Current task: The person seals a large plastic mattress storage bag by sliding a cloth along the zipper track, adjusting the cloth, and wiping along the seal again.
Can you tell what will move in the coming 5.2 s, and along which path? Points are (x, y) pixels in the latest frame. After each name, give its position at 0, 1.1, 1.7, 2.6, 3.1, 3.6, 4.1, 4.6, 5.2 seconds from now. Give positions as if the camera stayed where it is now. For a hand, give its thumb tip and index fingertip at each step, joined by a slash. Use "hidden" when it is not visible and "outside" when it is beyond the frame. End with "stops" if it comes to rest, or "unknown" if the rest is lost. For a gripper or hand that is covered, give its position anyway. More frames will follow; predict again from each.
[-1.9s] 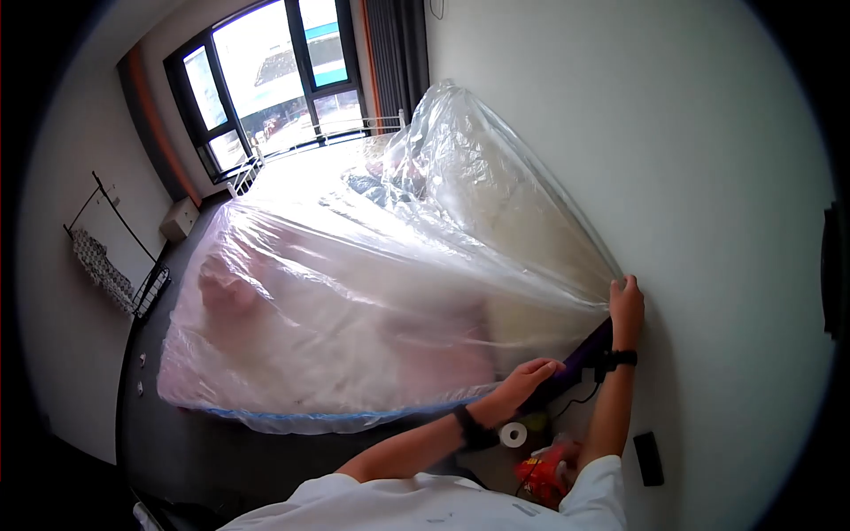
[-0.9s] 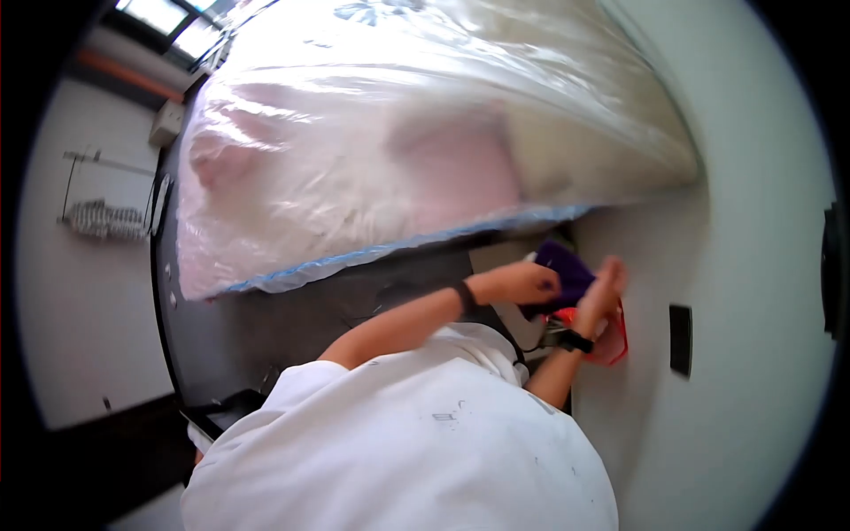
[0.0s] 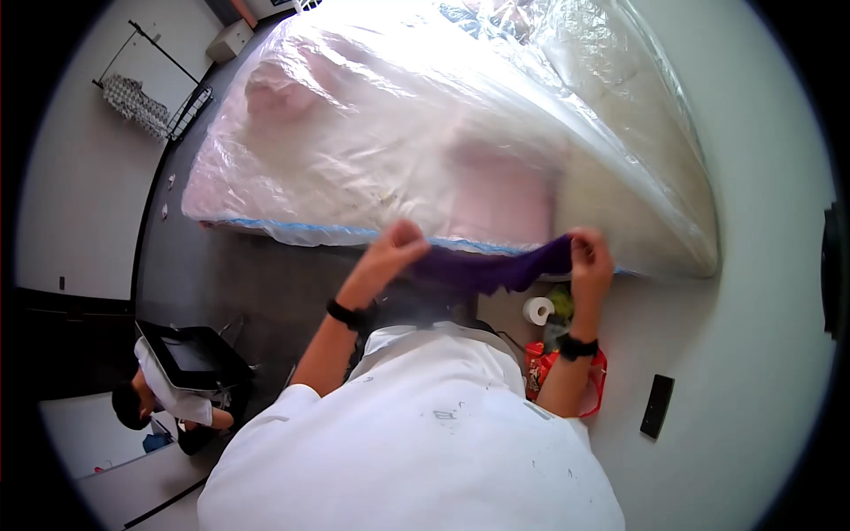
purple cloth: (491, 269) (466, 272) (445, 289) (442, 283) (441, 283) (440, 284) (443, 287) (442, 286) (430, 279)
left hand: (427, 245)/(422, 241) (425, 273)/(423, 268) (406, 301)/(402, 296) (405, 296)/(406, 296) (404, 298)/(405, 298) (399, 298)/(400, 298) stops
right hand: (578, 242)/(574, 235) (515, 293)/(513, 284) (492, 298)/(499, 291) (483, 306)/(485, 305) (487, 306)/(493, 306) (485, 308)/(489, 309) (487, 313)/(491, 313) (484, 317)/(488, 313) (449, 311)/(454, 310)

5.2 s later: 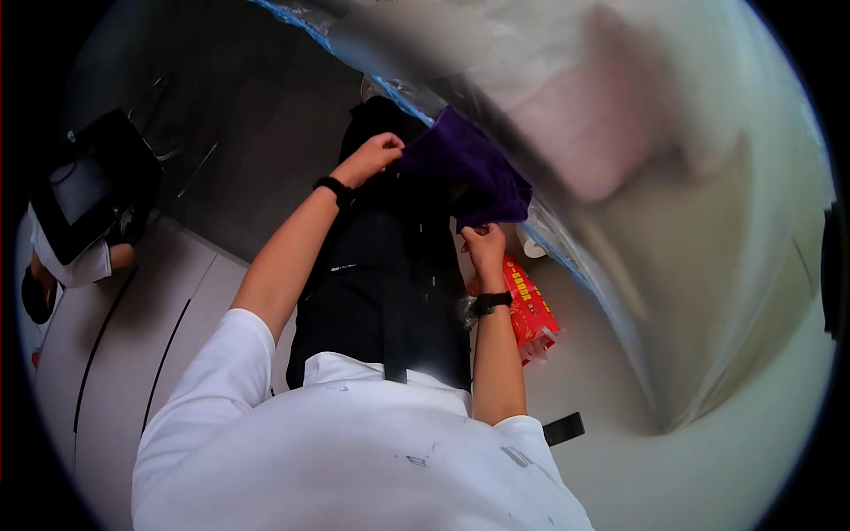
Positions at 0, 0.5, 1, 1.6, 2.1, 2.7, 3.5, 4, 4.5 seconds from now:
purple cloth: (467, 166) (457, 150) (439, 121) (418, 109) (388, 127) (391, 128) (396, 134) (432, 139) (673, 180)
left hand: (401, 157)/(404, 154) (402, 134)/(403, 133) (377, 99)/(379, 97) (368, 85)/(369, 88) (360, 136)/(362, 140) (372, 142)/(369, 144) (365, 172)/(359, 171) (362, 159)/(362, 146) (642, 102)/(643, 68)
right hand: (465, 228)/(471, 228) (444, 203)/(447, 206) (451, 183)/(453, 194) (431, 157)/(430, 159) (380, 208)/(382, 202) (381, 209)/(382, 204) (435, 201)/(438, 200) (534, 225)/(535, 219) (730, 267)/(729, 252)

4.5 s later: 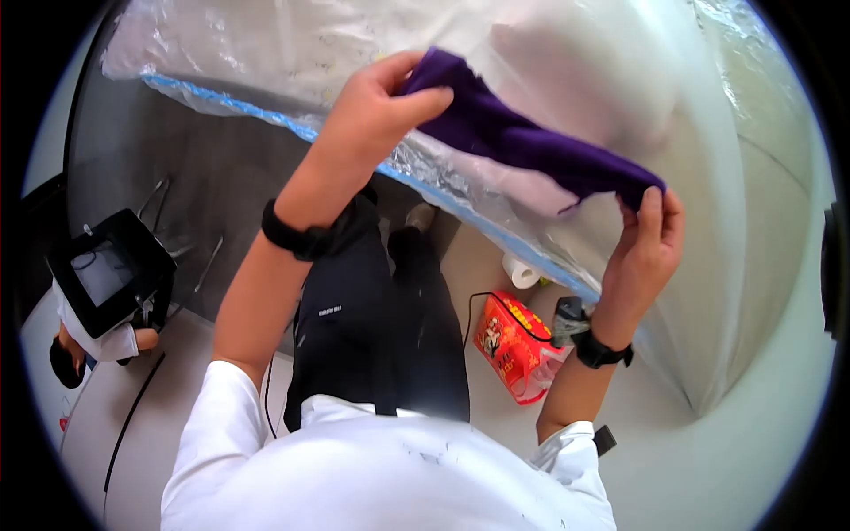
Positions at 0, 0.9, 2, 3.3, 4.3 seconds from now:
purple cloth: (531, 141) (454, 150) (573, 416) (576, 246) (499, 325)
left hand: (451, 94)/(455, 67) (400, 139)/(403, 139) (485, 440)/(482, 434) (515, 186)/(518, 182) (415, 312)/(419, 306)
right hand: (656, 194)/(654, 181) (521, 191)/(521, 189) (694, 447)/(694, 456) (645, 302)/(646, 297) (562, 375)/(567, 360)

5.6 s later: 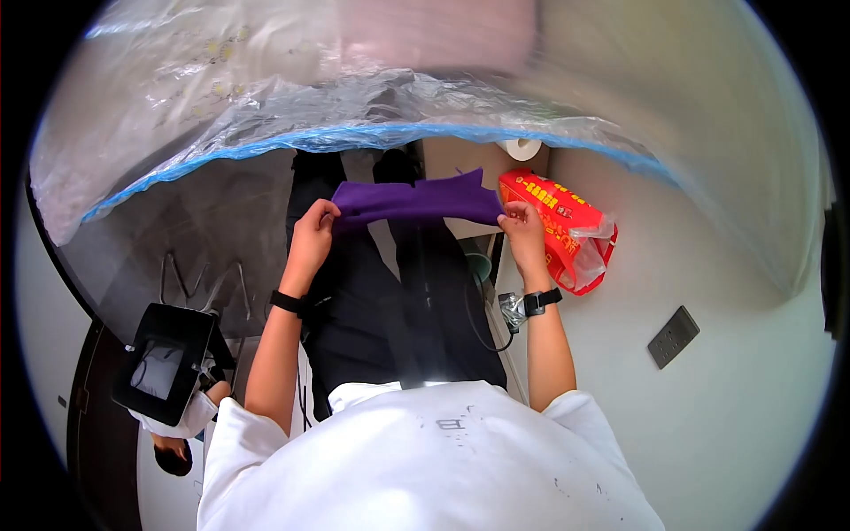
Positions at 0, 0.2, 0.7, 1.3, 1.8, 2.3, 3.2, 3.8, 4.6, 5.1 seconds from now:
purple cloth: (416, 200) (413, 204) (416, 205) (412, 196) (406, 199) (413, 181) (417, 203) (442, 221) (467, 239) (509, 203)
left hand: (333, 215)/(335, 209) (334, 214)/(333, 208) (339, 230)/(348, 214) (347, 225)/(341, 219) (397, 219)/(391, 216) (410, 204)/(403, 213) (389, 231)/(390, 214) (387, 208)/(408, 183) (415, 265)/(430, 261) (492, 195)/(510, 107)
right hand: (498, 220)/(505, 205) (499, 219)/(508, 210) (485, 235)/(482, 219) (485, 211)/(483, 204) (426, 215)/(431, 211) (412, 223)/(412, 210) (469, 223)/(460, 209) (503, 232)/(479, 192) (538, 219)/(519, 224) (533, 234)/(560, 210)

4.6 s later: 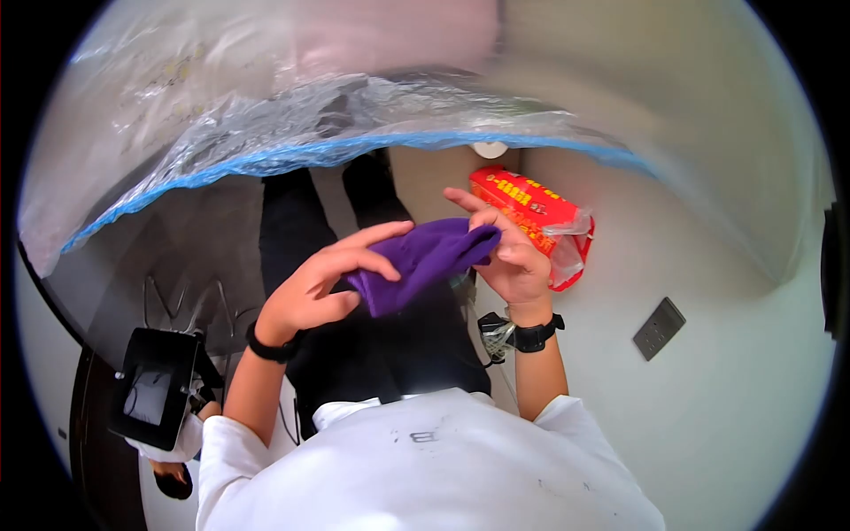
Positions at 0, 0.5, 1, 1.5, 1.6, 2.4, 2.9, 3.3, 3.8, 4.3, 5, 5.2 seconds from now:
purple cloth: (425, 258) (465, 219) (479, 127) (420, 115) (418, 114) (453, 104) (449, 133) (458, 136) (446, 135) (444, 138) (445, 118) (445, 120)
large clear plastic mattress cover with blue edge: (372, 60) (372, 60) (372, 60) (372, 60) (372, 60) (395, 39) (383, 47) (437, 34) (446, 39) (535, 36) (551, 12) (553, 12)
left hand: (372, 290)/(387, 285) (439, 216)/(454, 114) (468, 85)/(483, 66) (415, 119)/(410, 95) (411, 115)/(408, 94) (444, 100)/(436, 87) (438, 132)/(432, 121) (450, 138)/(443, 126) (438, 137)/(431, 126) (439, 140)/(432, 129) (436, 119)/(430, 108) (435, 121)/(429, 110)
right hand: (502, 229)/(482, 235) (497, 246)/(525, 217) (494, 159)/(511, 158) (436, 123)/(440, 115) (430, 120)/(429, 113) (470, 93)/(466, 102) (505, 128)/(488, 128) (517, 135)/(499, 140) (509, 137)/(506, 131) (636, 179)/(635, 166) (648, 149)/(649, 145) (653, 147)/(651, 140)

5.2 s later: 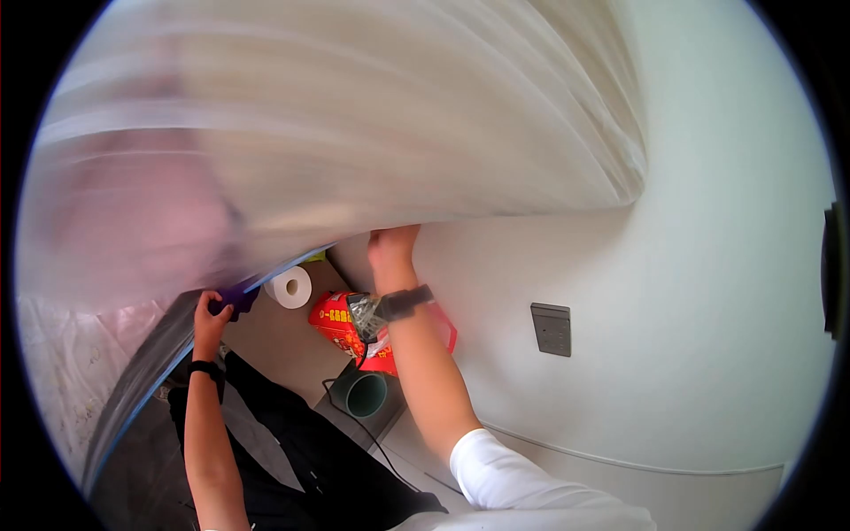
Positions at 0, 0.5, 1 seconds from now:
purple cloth: (235, 300) (240, 296) (203, 291)
large clear plastic mattress cover with blue edge: (219, 159) (144, 216) (116, 272)
left hand: (228, 306)/(218, 300) (233, 306)/(224, 298) (202, 300)/(194, 292)
right hand: (402, 190)/(401, 182) (397, 202)/(386, 187) (240, 329)/(240, 320)

